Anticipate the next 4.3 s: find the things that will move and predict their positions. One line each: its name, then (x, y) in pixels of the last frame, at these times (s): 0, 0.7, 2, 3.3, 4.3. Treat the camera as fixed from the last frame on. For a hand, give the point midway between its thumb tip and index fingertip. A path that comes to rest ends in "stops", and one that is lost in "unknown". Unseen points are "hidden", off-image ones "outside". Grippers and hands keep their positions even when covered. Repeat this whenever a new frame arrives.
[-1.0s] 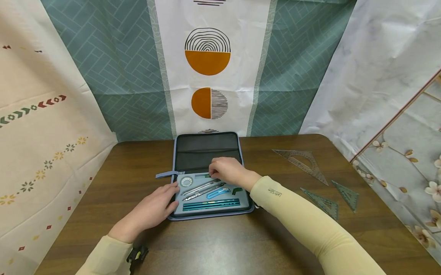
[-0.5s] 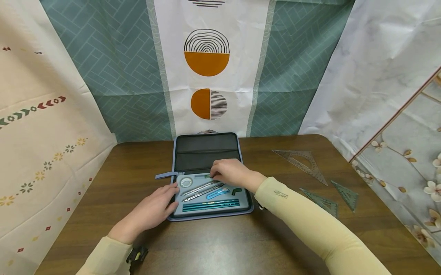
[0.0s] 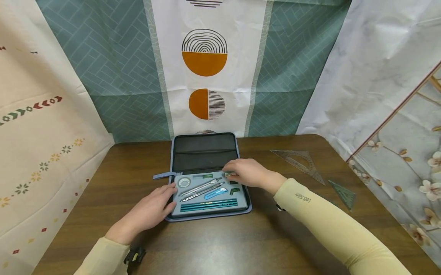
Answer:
right hand: (224, 177) (251, 183) (278, 195) (280, 199) (275, 196)

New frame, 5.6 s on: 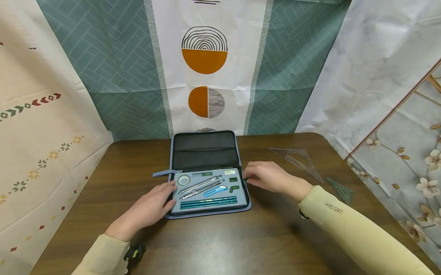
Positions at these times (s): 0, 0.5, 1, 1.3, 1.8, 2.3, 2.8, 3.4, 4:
small green lead case: (246, 180) (232, 172) (218, 170) (209, 170) (199, 173) hidden hidden (196, 175) (198, 175)
right hand: (244, 181) (230, 175) (216, 172) (207, 172) (197, 175) (193, 176) (193, 176) (195, 176) (209, 173)

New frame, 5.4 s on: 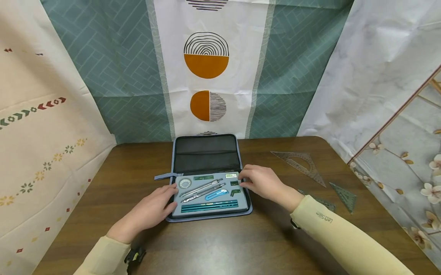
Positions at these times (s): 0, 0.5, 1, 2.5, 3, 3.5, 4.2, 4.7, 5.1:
left hand: (176, 199) (176, 200) (176, 188) (170, 155) (171, 152) (170, 149) (171, 149) (169, 152) (169, 153)
right hand: (238, 184) (240, 193) (242, 203) (244, 212) (244, 212) (244, 211) (245, 210) (244, 210) (248, 200)

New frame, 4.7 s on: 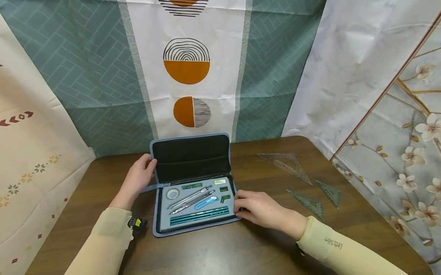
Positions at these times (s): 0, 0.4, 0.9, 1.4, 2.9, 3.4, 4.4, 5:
large clear set square: (288, 164) (288, 164) (288, 164) (288, 164) (281, 163) (279, 163) (272, 161) (259, 155)
right hand: (234, 216) (237, 205) (270, 169) (288, 161) (294, 164) (292, 164) (280, 160) (269, 152)

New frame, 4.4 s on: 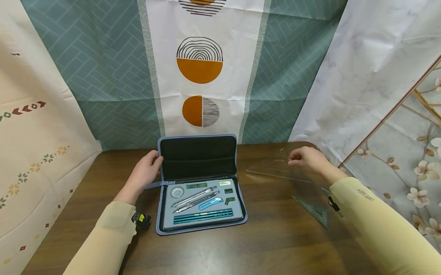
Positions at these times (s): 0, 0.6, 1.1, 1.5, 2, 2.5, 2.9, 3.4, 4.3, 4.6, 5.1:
large clear set square: (281, 166) (269, 159) (240, 152) (221, 149) (207, 143) (200, 142) (199, 143) (199, 149) (200, 153) stops
right hand: (288, 165) (278, 156) (255, 148) (235, 143) (220, 140) (212, 140) (212, 142) (209, 145) (207, 157) stops

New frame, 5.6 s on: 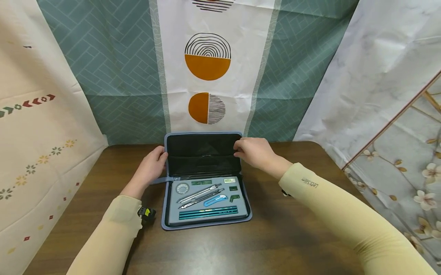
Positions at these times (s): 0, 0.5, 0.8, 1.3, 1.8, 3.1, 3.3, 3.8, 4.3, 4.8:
right hand: (234, 153) (270, 160) (288, 169) (307, 194) (315, 208) stops

